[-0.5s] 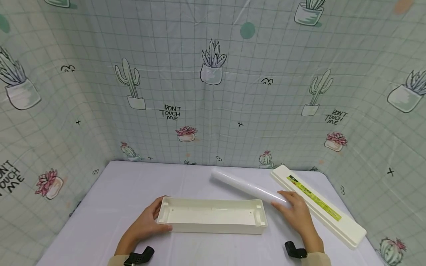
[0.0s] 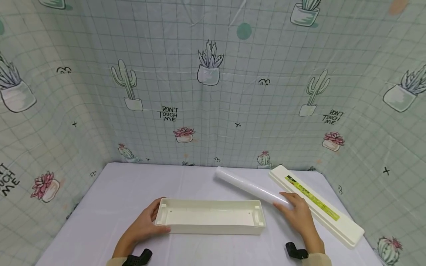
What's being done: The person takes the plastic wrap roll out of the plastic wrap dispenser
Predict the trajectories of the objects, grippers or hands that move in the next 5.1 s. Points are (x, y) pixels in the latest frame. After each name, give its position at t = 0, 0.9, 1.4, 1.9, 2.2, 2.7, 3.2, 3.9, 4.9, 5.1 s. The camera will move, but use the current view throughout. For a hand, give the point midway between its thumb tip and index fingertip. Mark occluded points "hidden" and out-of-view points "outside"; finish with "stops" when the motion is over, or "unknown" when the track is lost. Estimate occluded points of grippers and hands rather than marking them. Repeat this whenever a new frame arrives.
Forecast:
white plastic wrap roll: (255, 188) (261, 188) (263, 188) (267, 188) (268, 188) stops
right hand: (277, 196) (283, 198) (286, 198) (289, 198) (291, 198) (293, 199) (293, 200) stops

